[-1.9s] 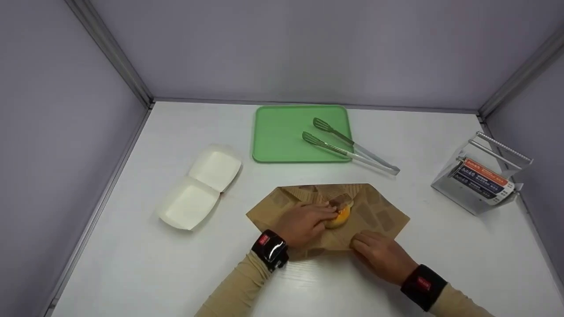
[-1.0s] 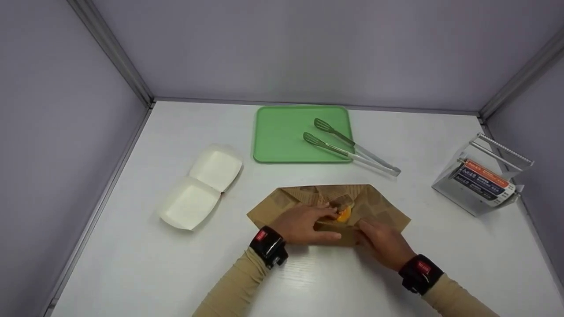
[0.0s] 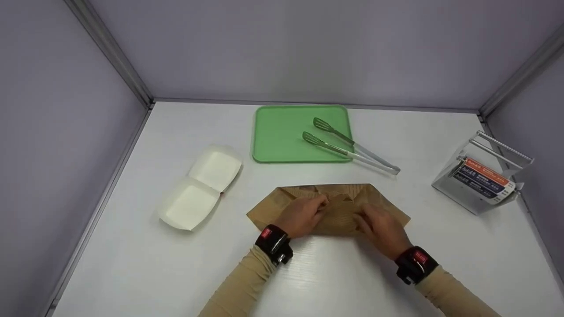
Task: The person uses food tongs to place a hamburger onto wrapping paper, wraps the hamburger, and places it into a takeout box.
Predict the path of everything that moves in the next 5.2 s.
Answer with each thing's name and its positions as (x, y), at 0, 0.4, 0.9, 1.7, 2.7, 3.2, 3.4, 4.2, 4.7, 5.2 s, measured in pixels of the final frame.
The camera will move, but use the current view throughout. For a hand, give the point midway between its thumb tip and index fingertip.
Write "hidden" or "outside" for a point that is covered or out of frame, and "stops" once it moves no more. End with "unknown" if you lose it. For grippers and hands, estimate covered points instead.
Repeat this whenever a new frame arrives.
left hand: (328, 209) (329, 204) (329, 199) (325, 187) (317, 181) (333, 195) (332, 196) (333, 196) (337, 198) (336, 200)
right hand: (356, 216) (358, 206) (352, 214) (332, 221) (328, 213) (329, 212) (329, 211) (331, 203) (337, 202) (366, 199)

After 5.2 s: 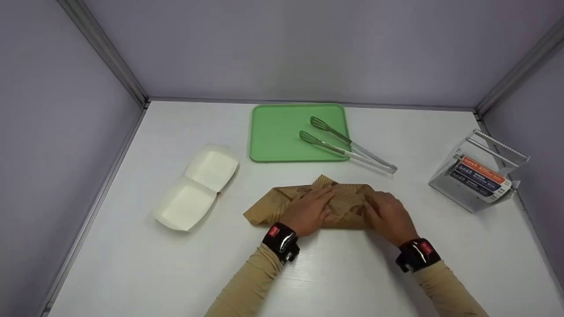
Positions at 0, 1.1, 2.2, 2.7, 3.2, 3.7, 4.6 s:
brown printed wrapping paper: (327, 205) (327, 206) (327, 207) (326, 207) (322, 206) (318, 206) (315, 207)
right hand: (363, 198) (391, 213) (392, 201) (383, 194) (363, 189) (346, 190) (327, 190)

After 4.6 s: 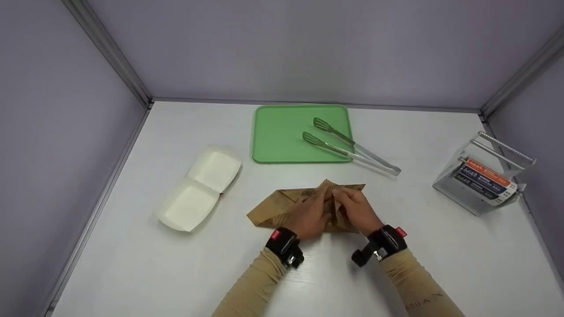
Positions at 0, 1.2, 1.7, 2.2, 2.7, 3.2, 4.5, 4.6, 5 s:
left hand: (329, 196) (325, 199) (323, 210) (328, 203) (327, 203) (327, 203) (270, 202) (261, 204) (261, 215)
right hand: (331, 192) (325, 208) (323, 211) (328, 207) (331, 205) (327, 204) (322, 207) stops

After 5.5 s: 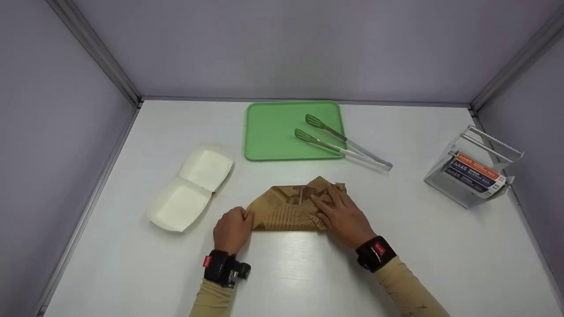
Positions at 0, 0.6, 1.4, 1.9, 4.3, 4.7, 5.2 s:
brown printed wrapping paper: (302, 208) (303, 207) (307, 206) (316, 206) (321, 205) stops
left hand: (251, 217) (255, 206) (275, 193) (300, 192) (329, 202) (329, 209) (329, 209)
right hand: (314, 203) (316, 204) (313, 205) (315, 206) (326, 200) (329, 203) (343, 197)

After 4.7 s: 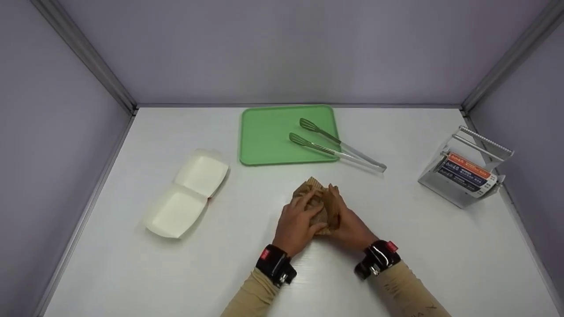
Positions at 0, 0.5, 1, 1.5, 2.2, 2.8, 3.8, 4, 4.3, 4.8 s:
right hand: (325, 206) (338, 199) (333, 203) (325, 209) (329, 214) (329, 212) (328, 210) (328, 209) (329, 210) (344, 206)

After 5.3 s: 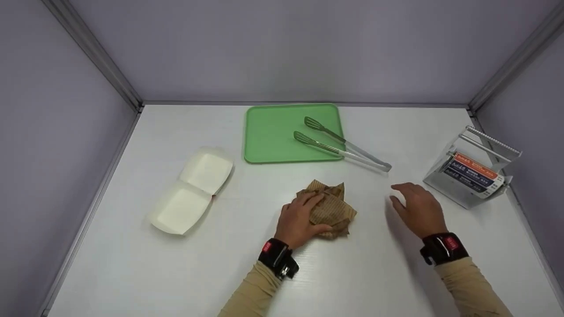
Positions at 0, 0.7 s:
right hand: (391, 190) (433, 182)

